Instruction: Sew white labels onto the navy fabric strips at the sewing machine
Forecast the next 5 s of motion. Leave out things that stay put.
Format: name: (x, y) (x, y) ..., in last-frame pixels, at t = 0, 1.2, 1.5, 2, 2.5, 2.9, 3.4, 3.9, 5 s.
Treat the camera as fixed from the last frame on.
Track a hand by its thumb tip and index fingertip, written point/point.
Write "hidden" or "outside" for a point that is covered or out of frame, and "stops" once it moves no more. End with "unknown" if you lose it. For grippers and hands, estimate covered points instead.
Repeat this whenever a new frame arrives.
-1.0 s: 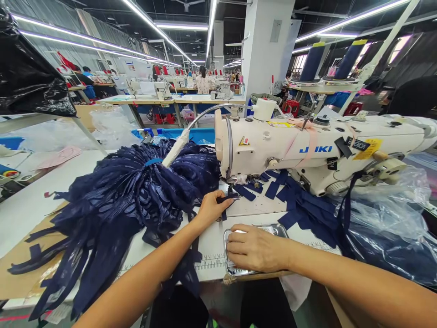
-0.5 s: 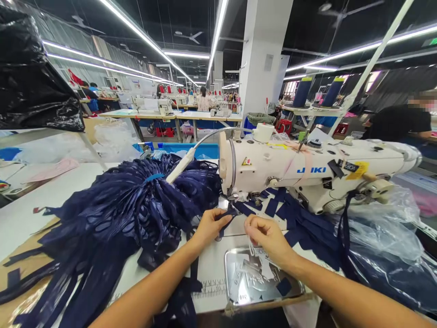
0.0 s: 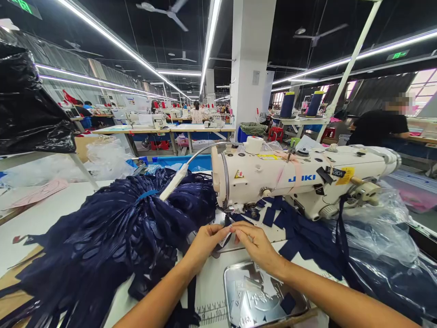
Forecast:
short navy fabric strip: (241, 219) (241, 219) (241, 219) (243, 220) (252, 213) (252, 213) (252, 213) hidden hidden
left hand: (231, 227)/(229, 239) (235, 231)/(229, 236) (226, 229)/(226, 234) (226, 235)/(225, 239) (222, 238)/(221, 241) (227, 238)/(225, 241) (225, 241)/(222, 245) (231, 241)/(229, 246) (232, 230)/(234, 232)
right hand: (237, 230)/(231, 242) (230, 229)/(231, 231) (258, 225)/(255, 222) (265, 215)/(264, 220) (234, 229)/(233, 235) (234, 230)/(233, 236) (236, 241)/(229, 243) (241, 232)/(231, 229) (245, 226)/(230, 222)

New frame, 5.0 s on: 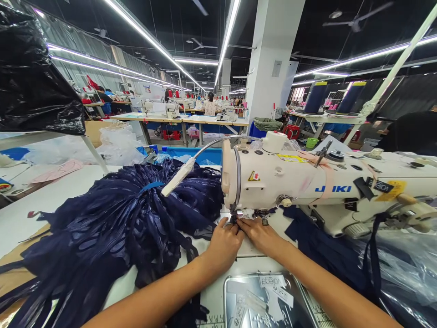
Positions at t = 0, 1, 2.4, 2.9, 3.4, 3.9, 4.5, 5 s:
left hand: (237, 233)/(239, 236) (222, 238)/(235, 233) (222, 236)/(234, 232) (218, 230)/(233, 225) (222, 223)/(221, 219) (224, 220)/(227, 217) (225, 219)/(229, 217) (226, 217)/(228, 217)
right hand: (251, 230)/(235, 223) (245, 232)/(234, 230) (243, 236)/(236, 231) (241, 236)/(234, 225) (241, 229)/(241, 218) (253, 235)/(250, 240) (250, 238)/(246, 243) (245, 236)/(240, 238)

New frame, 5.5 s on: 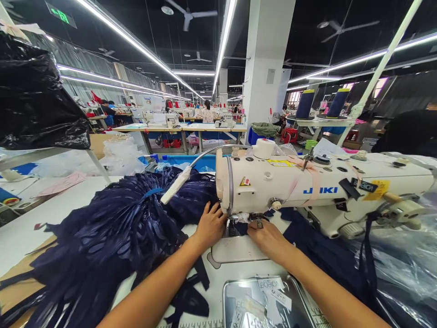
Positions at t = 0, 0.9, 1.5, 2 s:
right hand: (255, 233)/(252, 236) (258, 229)/(250, 228) (254, 221)/(252, 229) (254, 223)/(251, 228)

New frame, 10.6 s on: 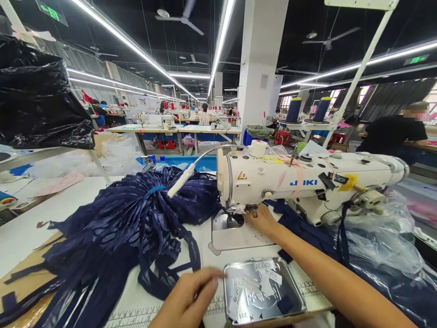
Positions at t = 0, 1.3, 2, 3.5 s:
short navy fabric strip: hidden (288, 253) (288, 253) (207, 253)
left hand: (217, 270)/(225, 263) (224, 229)/(226, 225) (222, 228)/(225, 228) (212, 220)/(217, 220)
right hand: (246, 210)/(244, 215) (249, 215)/(248, 218) (276, 218)/(277, 223) (228, 251)/(226, 254)

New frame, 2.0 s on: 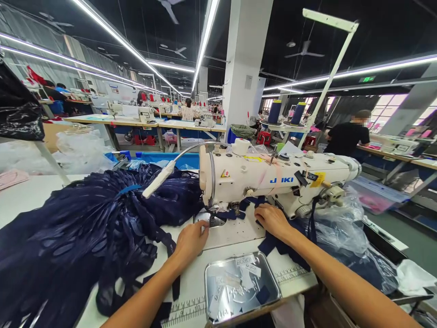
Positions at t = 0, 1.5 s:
short navy fabric strip: (268, 244) (187, 257)
left hand: (204, 229)/(208, 229) (193, 221)/(198, 221)
right hand: (257, 215)/(257, 220) (210, 252)/(207, 255)

